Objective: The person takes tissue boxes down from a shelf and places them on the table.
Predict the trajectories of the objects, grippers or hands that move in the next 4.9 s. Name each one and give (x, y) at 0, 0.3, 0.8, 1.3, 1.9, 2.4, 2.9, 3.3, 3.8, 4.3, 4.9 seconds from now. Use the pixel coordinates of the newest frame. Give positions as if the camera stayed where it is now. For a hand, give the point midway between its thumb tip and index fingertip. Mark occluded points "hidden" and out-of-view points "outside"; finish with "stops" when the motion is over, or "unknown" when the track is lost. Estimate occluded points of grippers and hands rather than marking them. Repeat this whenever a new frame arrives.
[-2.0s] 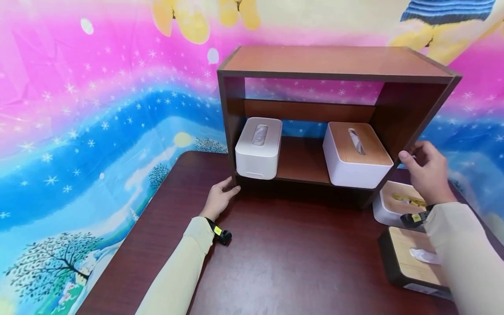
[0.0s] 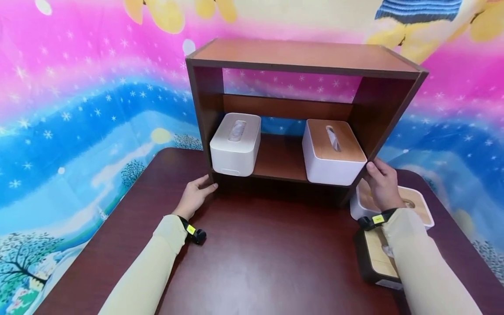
left hand: (217, 179) (219, 181) (215, 184) (229, 171) (263, 167) (302, 173) (333, 175) (346, 180) (362, 175) (364, 167) (360, 174)

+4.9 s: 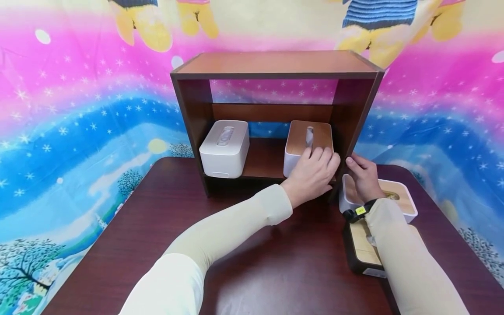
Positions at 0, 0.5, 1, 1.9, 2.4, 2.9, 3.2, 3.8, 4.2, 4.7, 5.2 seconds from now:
white tissue box with wooden lid: (310, 148) (306, 148) (305, 147) (296, 142) (290, 139) (294, 141) (297, 145) (294, 148) (298, 159) (298, 161) (296, 165)
left hand: (338, 169) (333, 160) (329, 160) (307, 155) (296, 152) (288, 156) (282, 154) (274, 157) (275, 166) (274, 171) (272, 175)

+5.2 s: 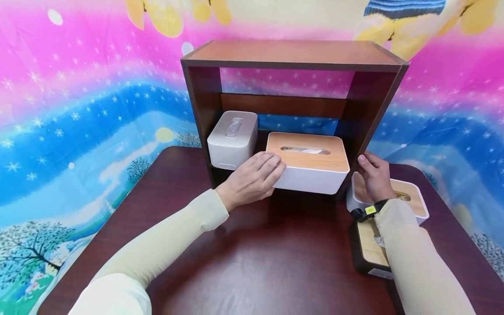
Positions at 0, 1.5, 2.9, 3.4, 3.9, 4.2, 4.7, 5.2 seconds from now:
white tissue box with wooden lid: (307, 161) (299, 178) (297, 201) (299, 208) (301, 215) (302, 216) (303, 222) (303, 224)
left hand: (282, 171) (272, 192) (270, 213) (272, 220) (274, 226) (276, 228) (277, 233) (278, 236)

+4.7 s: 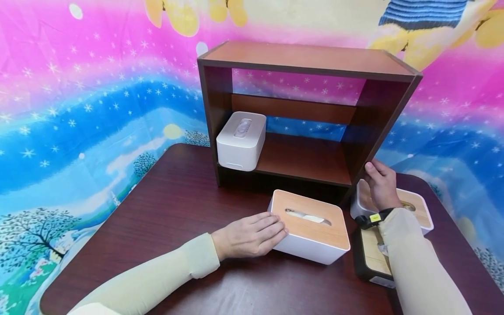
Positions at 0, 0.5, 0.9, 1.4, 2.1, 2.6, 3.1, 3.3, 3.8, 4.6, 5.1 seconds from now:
left hand: (283, 235) (284, 237) (283, 236) (282, 240) (283, 238) (282, 238) (283, 238) (283, 239) (283, 239) (283, 239) (286, 247)

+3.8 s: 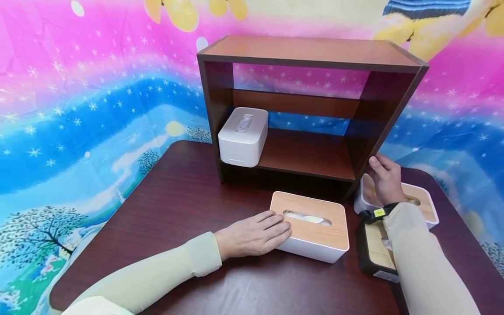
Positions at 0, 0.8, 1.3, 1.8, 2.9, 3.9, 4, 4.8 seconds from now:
left hand: (286, 235) (286, 235) (288, 243) (288, 240) (275, 210) (272, 179) (271, 177) (267, 157)

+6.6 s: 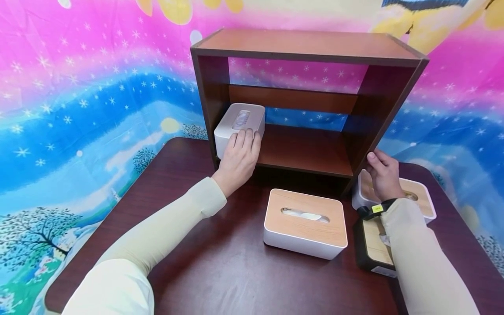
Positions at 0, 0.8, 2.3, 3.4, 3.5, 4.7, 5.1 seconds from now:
all-white tissue box: (240, 129) (240, 131) (244, 130) (251, 132) (252, 132) (258, 137) (252, 133)
left hand: (257, 142) (257, 142) (256, 146) (249, 152) (248, 153) (241, 156) (237, 155)

